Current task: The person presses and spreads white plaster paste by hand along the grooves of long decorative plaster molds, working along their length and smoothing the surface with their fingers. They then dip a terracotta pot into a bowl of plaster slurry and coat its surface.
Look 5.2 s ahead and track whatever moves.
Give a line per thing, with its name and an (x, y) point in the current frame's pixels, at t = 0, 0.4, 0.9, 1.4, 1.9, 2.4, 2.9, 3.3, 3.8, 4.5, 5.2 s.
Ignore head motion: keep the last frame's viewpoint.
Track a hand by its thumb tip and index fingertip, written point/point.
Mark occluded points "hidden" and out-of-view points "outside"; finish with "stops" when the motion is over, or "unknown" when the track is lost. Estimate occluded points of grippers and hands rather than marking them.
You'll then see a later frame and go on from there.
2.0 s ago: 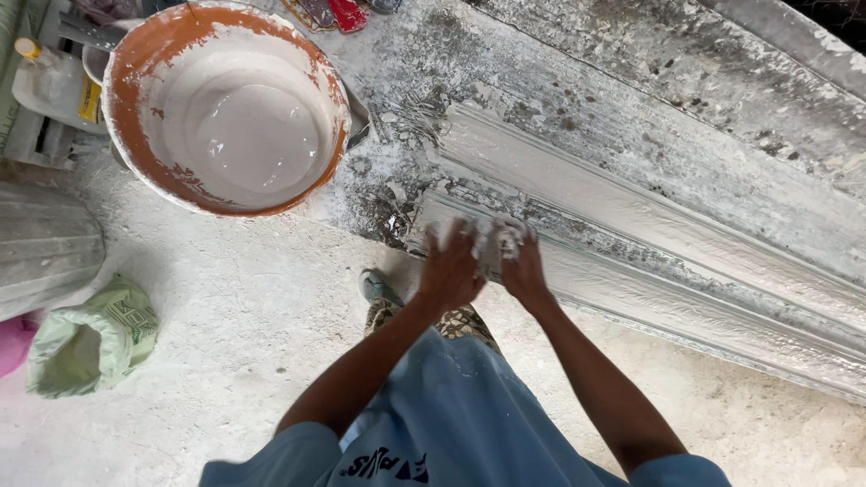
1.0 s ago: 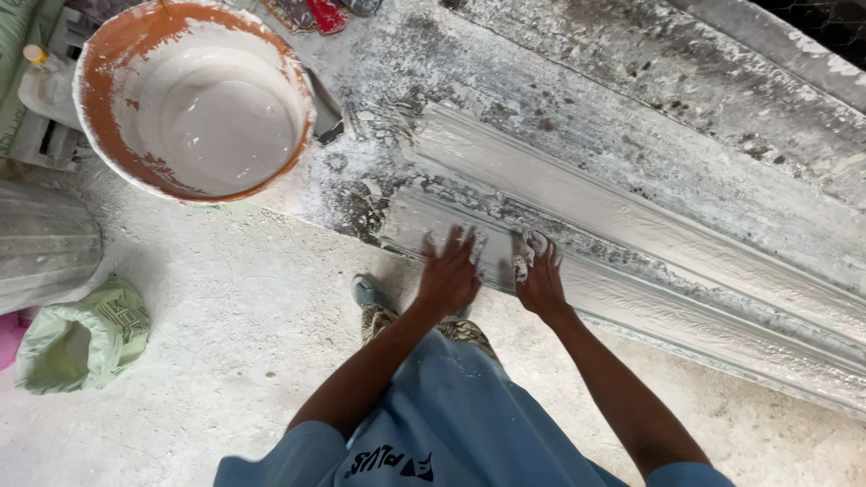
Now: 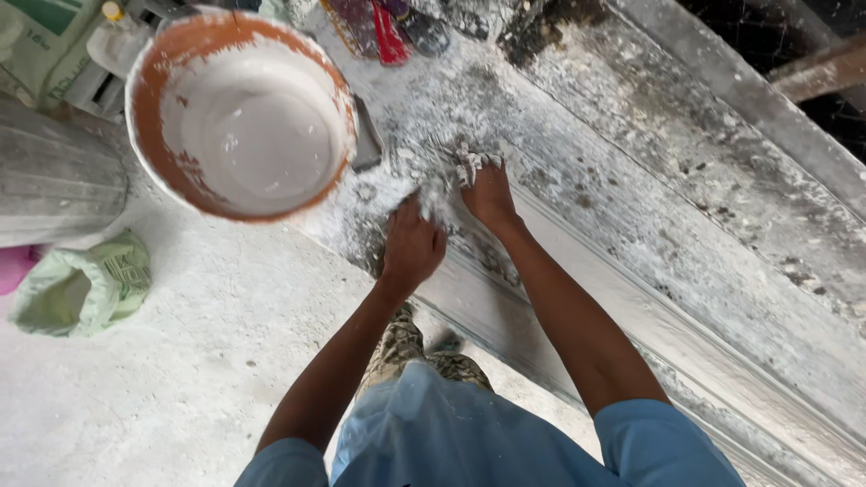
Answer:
left hand: (445, 224)/(435, 206) (440, 144)/(426, 128) (445, 166)/(443, 159) (434, 158)/(422, 148) (445, 168)/(435, 163) (433, 167)/(427, 161) (457, 212)/(462, 200) (460, 222)/(451, 210) (507, 237)/(510, 206) (474, 221)/(463, 213) (451, 207)/(442, 199)
right hand: (455, 182)/(459, 152) (463, 172)/(468, 145) (444, 192)/(460, 160) (442, 176)/(447, 162) (501, 173)/(491, 171) (473, 196)/(490, 172) (485, 201)/(494, 187) (526, 244)/(533, 230) (548, 268)/(565, 245) (546, 262)/(574, 244) (435, 203)/(464, 165)

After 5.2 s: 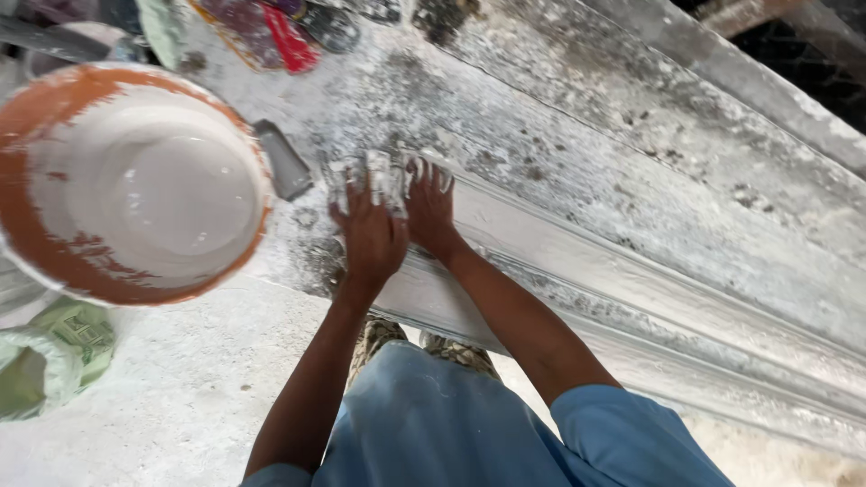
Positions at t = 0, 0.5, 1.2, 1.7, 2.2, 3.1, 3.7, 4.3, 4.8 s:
orange plaster-coated bucket: (129, 185) (129, 185) (129, 185) (129, 185) (129, 185) (129, 185) (213, 149) (228, 165) (249, 163)
left hand: (398, 209)/(388, 200) (457, 263)/(444, 246) (448, 324)/(428, 304) (411, 331)/(394, 319) (406, 233)/(395, 221) (315, 197)/(297, 176) (92, 155)/(85, 152) (125, 165)/(113, 155) (128, 175)/(121, 161)
right hand: (382, 205)/(403, 158) (537, 251)/(555, 230) (539, 258)/(530, 220) (384, 185)/(356, 146) (444, 93)/(431, 93) (437, 119)/(436, 98) (186, 208)/(197, 173) (212, 232)/(211, 218) (280, 192)/(301, 181)

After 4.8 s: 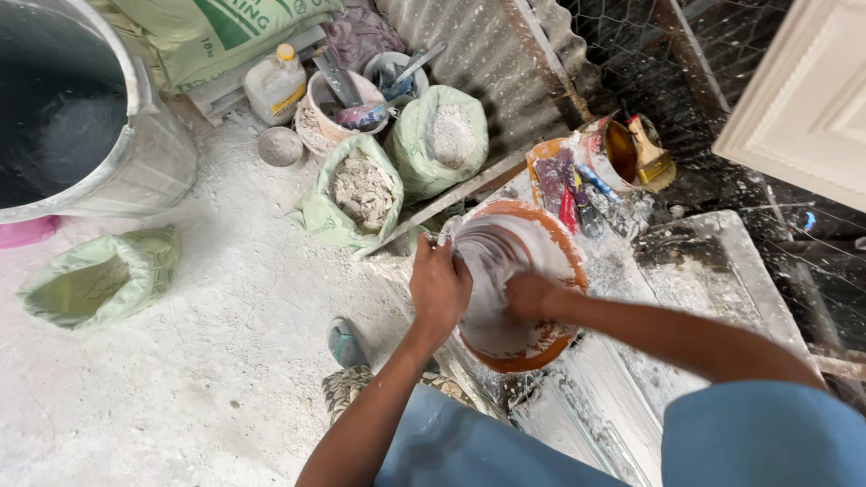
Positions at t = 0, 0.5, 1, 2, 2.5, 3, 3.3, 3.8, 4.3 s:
left hand: (457, 257)/(451, 243) (451, 255)/(444, 237) (449, 256)/(443, 239) (450, 254)/(442, 239) (453, 259)/(443, 244) (453, 264)/(446, 242) (450, 263)/(438, 238) stops
right hand: (492, 302)/(504, 301) (466, 289)/(475, 289) (462, 273)/(470, 275) (442, 303)/(446, 288) (455, 326)/(460, 312) (489, 312)/(502, 313) (451, 294)/(461, 295) (454, 288)/(457, 287) (467, 281)/(476, 280)

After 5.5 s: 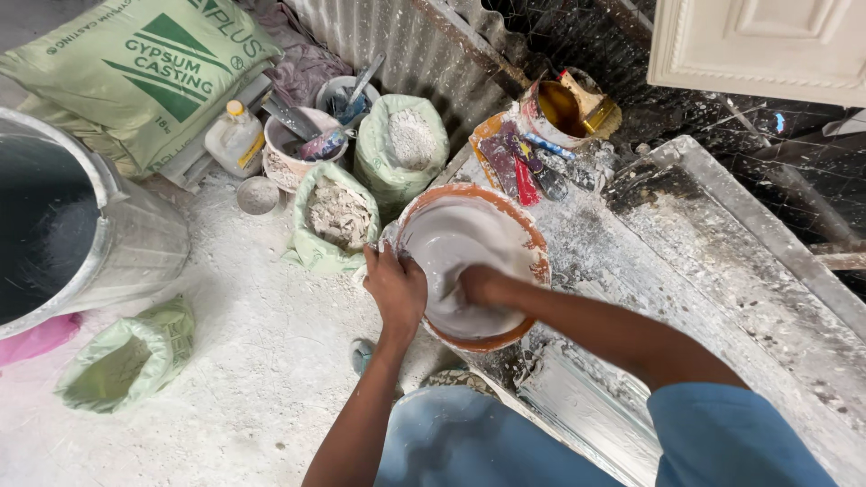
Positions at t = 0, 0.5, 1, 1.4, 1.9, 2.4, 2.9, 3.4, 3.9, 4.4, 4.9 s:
orange plaster-coated bucket: (471, 268) (476, 269) (476, 267) (470, 263) (459, 257) (516, 249) (596, 251) (583, 252) (625, 276) (778, 416) outside
left hand: (406, 263)/(394, 247) (412, 264)/(402, 246) (410, 265)/(402, 246) (406, 259)/(398, 244) (392, 242)/(367, 236) (463, 246)/(462, 234) (587, 238)/(596, 223) (583, 250)/(587, 244) (636, 300)/(646, 292) (819, 457)/(830, 456) outside
right hand: (448, 293)/(458, 292) (443, 306)/(453, 301) (459, 286)/(466, 290) (451, 219)/(456, 221) (528, 256)/(527, 240) (578, 259)/(571, 251) (616, 270)/(615, 274) (598, 276)/(598, 279) (627, 302)/(621, 301) (755, 414)/(745, 405) outside

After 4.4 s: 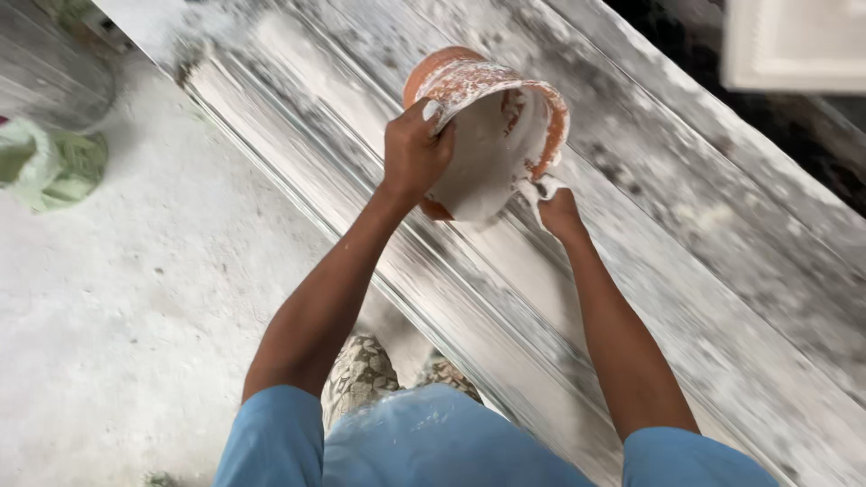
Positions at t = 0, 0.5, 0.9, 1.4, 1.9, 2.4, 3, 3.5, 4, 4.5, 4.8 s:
orange plaster-coated bucket: (483, 135) (746, 392) outside outside outside outside outside (431, 267) (260, 109) outside outside
left hand: (452, 123)/(451, 111) (760, 421)/(770, 418) outside outside outside outside outside (343, 292)/(342, 286) (140, 92)/(128, 63) outside outside
right hand: (520, 184)/(521, 184) (751, 411)/(745, 407) outside outside outside outside (583, 427)/(571, 409) (427, 256)/(418, 262) (378, 122)/(378, 102) (281, 53)/(278, 33) (259, 45)/(275, 47)

